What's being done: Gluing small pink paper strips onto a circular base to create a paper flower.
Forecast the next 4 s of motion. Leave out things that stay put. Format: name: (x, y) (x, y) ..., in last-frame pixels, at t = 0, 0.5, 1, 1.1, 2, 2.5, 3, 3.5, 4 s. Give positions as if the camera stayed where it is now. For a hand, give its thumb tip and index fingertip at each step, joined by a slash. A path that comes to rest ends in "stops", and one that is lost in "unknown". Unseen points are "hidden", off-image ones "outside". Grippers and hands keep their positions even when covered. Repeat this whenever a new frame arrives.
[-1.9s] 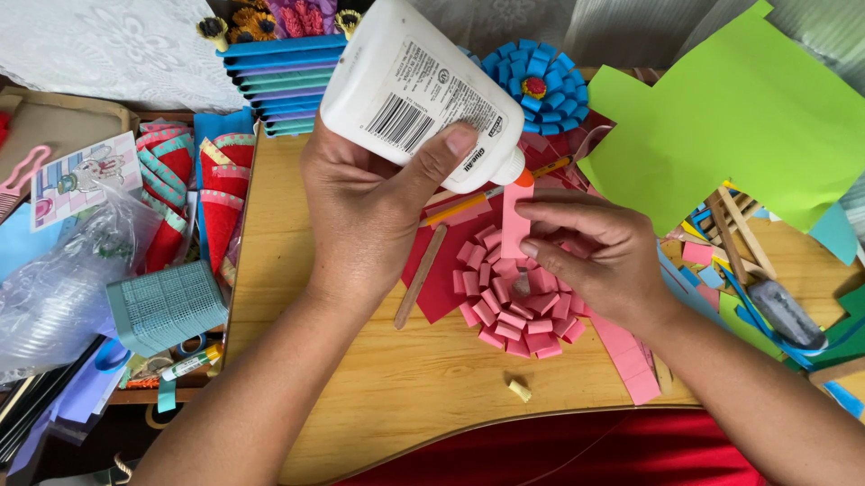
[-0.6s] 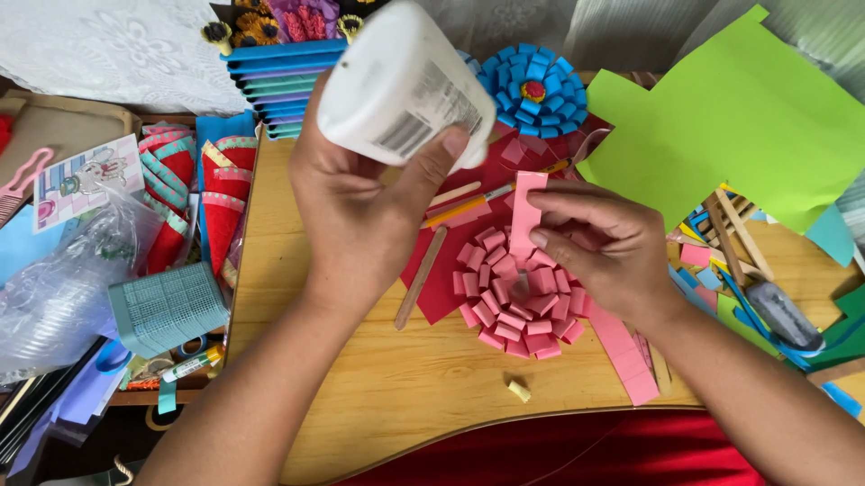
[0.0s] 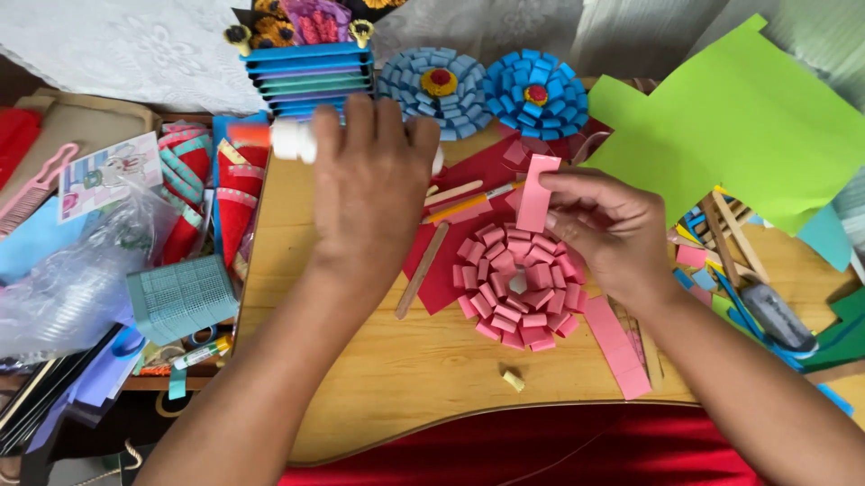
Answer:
white glue bottle with orange tip: (308, 140) (370, 108) (380, 109) stops
small pink paper strip: (537, 193) (541, 188) (545, 190) (547, 190) (557, 185) (555, 190) (554, 194) (553, 197) (551, 206)
left hand: (397, 137)/(405, 139) (367, 153)/(360, 162) (364, 153)/(370, 167) (387, 157)/(399, 141) (556, 217)/(556, 180) (546, 214)/(551, 190) (544, 212)/(545, 198) (545, 213)/(542, 206) (538, 208)/(537, 215)
right hand: (546, 218)/(546, 182) (546, 221)/(551, 180) (553, 215)/(556, 182) (555, 214)/(557, 183) (562, 202)/(582, 188) (556, 205)/(574, 161) (553, 208)/(574, 164) (547, 214)/(572, 163) (551, 212)/(558, 181)

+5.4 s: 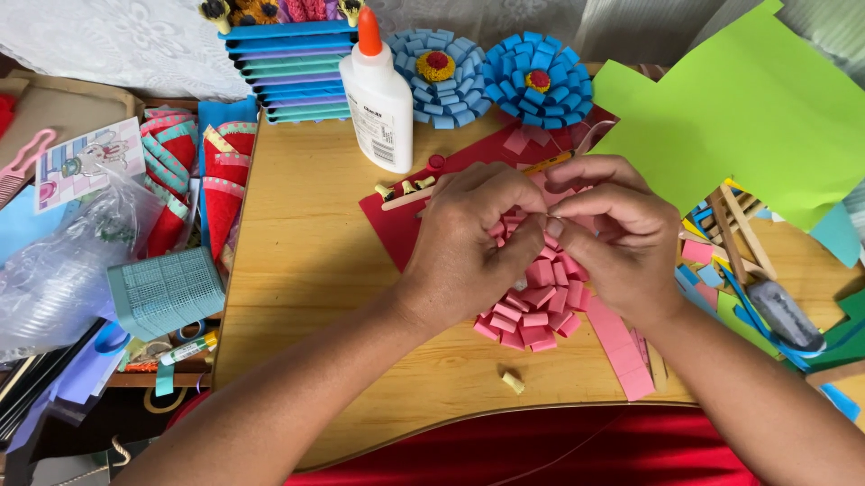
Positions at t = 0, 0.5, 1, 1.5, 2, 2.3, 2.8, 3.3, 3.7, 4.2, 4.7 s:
small pink paper strip: (549, 216) (551, 210) (551, 208) (551, 215) (559, 188) (557, 191) (561, 184) (555, 186) (547, 208) (535, 227) (539, 213)
left hand: (536, 216)/(534, 225) (541, 209)/(538, 221) (541, 212)/(545, 206) (531, 220)/(535, 217) (548, 187)/(541, 220) (553, 183)/(542, 217) (556, 192)/(547, 218) (518, 202)/(529, 165) (537, 221)/(557, 193) (525, 237)/(552, 191) (523, 230)/(533, 165)
right hand: (545, 219)/(550, 216) (547, 219)/(554, 208) (548, 214)/(557, 207) (543, 220)/(552, 213) (583, 197)/(564, 160) (579, 199)/(564, 170) (562, 214)/(561, 166) (559, 206)/(571, 156) (546, 220)/(556, 180) (545, 240)/(552, 177) (538, 225)/(581, 133)

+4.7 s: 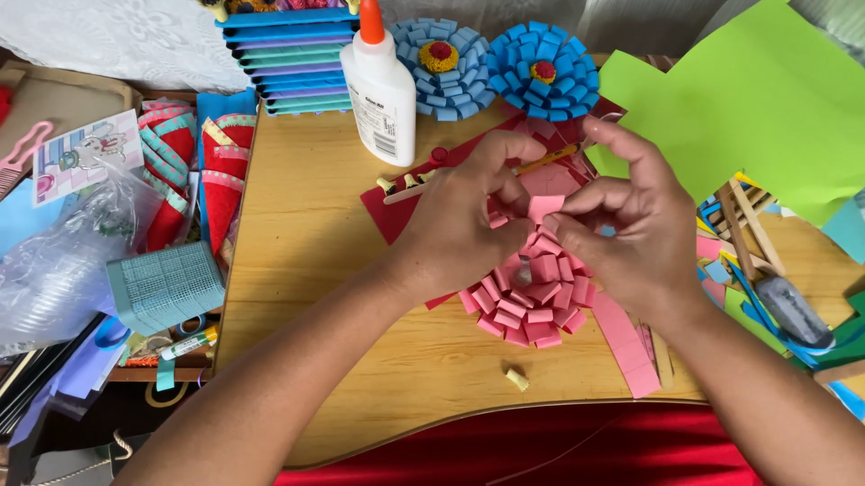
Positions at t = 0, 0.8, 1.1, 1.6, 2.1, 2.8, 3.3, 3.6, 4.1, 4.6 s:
small pink paper strip: (545, 208) (546, 206) (546, 203) (541, 205) (546, 237) (563, 241) (569, 274) (566, 274) (565, 271) (546, 252)
left hand: (528, 225)/(539, 158) (531, 226)/(535, 172) (525, 225)/(531, 173) (519, 222)/(529, 173) (534, 241)/(546, 211) (503, 245)/(508, 239) (507, 240)/(524, 249) (505, 237)/(523, 247) (498, 242)/(519, 252) (505, 238)/(517, 250)
right hand: (544, 220)/(588, 126) (539, 224)/(581, 130) (544, 219)/(581, 134) (550, 214)/(553, 175) (547, 235)/(546, 223) (570, 237)/(556, 222) (567, 269)/(539, 261) (565, 268)/(541, 260) (569, 266)/(539, 252) (550, 246)/(541, 232)

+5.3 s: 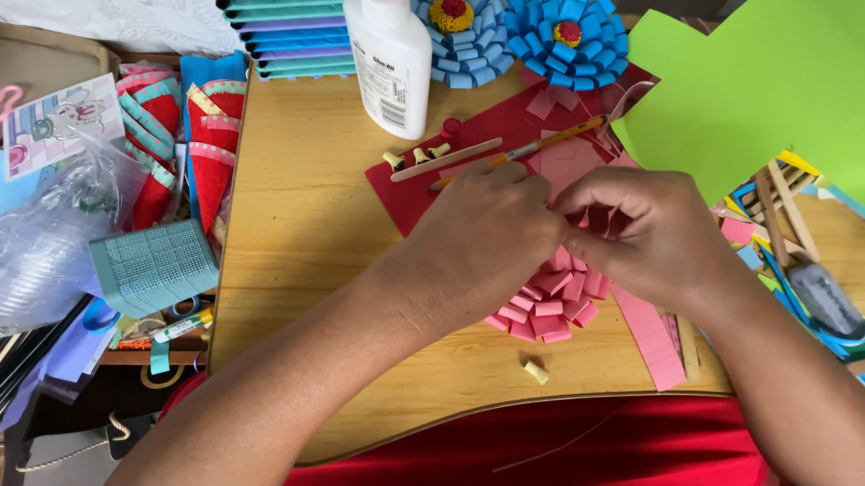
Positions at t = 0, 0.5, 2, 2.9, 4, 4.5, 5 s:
small pink paper strip: (560, 257) hidden (539, 239) (541, 246) (537, 240) hidden hidden
pink paper flower: (543, 283) (544, 285) (537, 272) (536, 275) (530, 268) (529, 264) (543, 269)
wooden popsicle stick: hidden hidden hidden hidden (447, 212) (528, 197) hidden
left hand: (524, 226)/(537, 237) (530, 229)/(534, 245) (474, 218)/(497, 240) (481, 222)/(507, 239) (410, 223)/(413, 227) (532, 242)/(527, 241) (541, 230)/(526, 244)
right hand: (558, 231)/(557, 223) (555, 239)/(551, 230) (544, 231)/(539, 227) (550, 235)/(542, 233) (581, 333)/(527, 222) (586, 313)/(534, 203) (562, 327)/(520, 197)

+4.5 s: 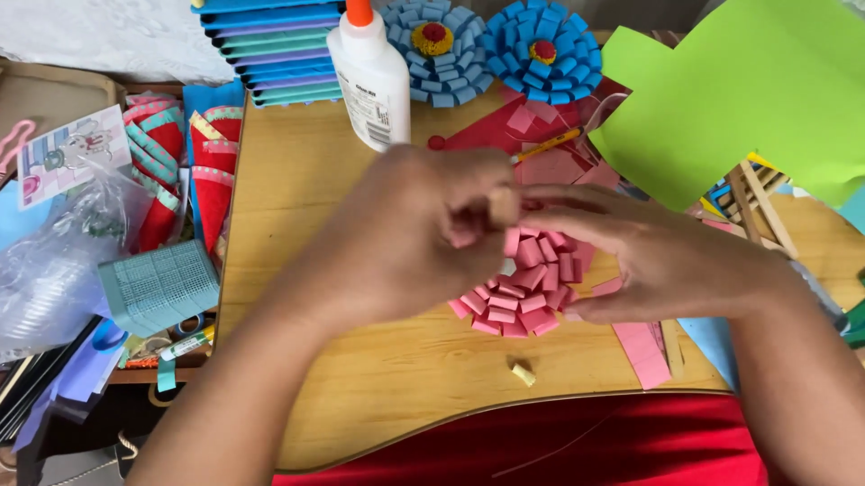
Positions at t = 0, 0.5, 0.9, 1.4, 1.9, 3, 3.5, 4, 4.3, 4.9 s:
pink paper flower: (516, 271) (530, 275) (529, 277) (529, 275) (533, 275) (530, 286) (535, 290) (535, 287) (535, 278) (533, 288)
left hand: (510, 250)/(502, 249) (520, 238)/(506, 252) (511, 235)/(513, 247) (511, 237)/(517, 247) (505, 230)/(518, 241) (510, 231)/(511, 238) (518, 235)/(528, 237) (513, 238)/(515, 244) (512, 239)/(510, 243) (517, 232)/(500, 245)
right hand: (573, 316)/(518, 212) (551, 330)/(504, 208) (550, 329)/(504, 214) (546, 326)/(498, 222) (553, 327)/(505, 220) (533, 366)/(513, 280) (530, 366)/(525, 282) (528, 365)/(515, 273) (542, 359)/(522, 264) (530, 368)/(511, 261)

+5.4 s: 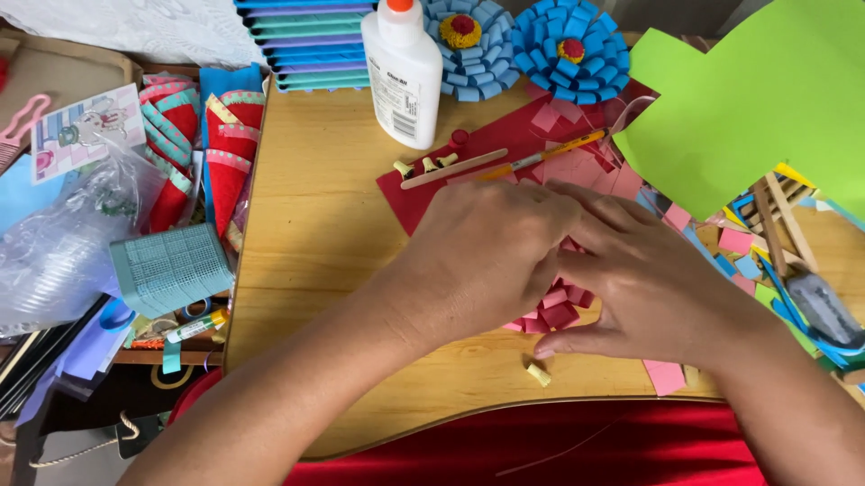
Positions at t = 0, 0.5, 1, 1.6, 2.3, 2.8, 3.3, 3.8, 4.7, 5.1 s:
pink paper flower: (556, 292) (544, 281) (552, 269) (549, 259) (547, 240) (552, 245) (558, 225) (560, 234) (570, 244) (570, 244)
left hand: (549, 239)/(536, 246) (531, 223)/(528, 228) (526, 234)/(567, 217) (532, 219)/(569, 207) (534, 205)/(538, 216) (537, 205)/(536, 216) (532, 200)/(536, 213) (542, 203)/(542, 205) (546, 226)/(550, 235) (546, 222)/(545, 230)
right hand: (538, 353)/(533, 276) (549, 324)/(534, 264) (564, 348)/(549, 209) (567, 313)/(546, 195) (557, 328)/(552, 161) (555, 316)/(544, 175) (590, 270)/(569, 164) (565, 320)/(544, 168) (609, 318)/(570, 213) (620, 309)/(582, 240)

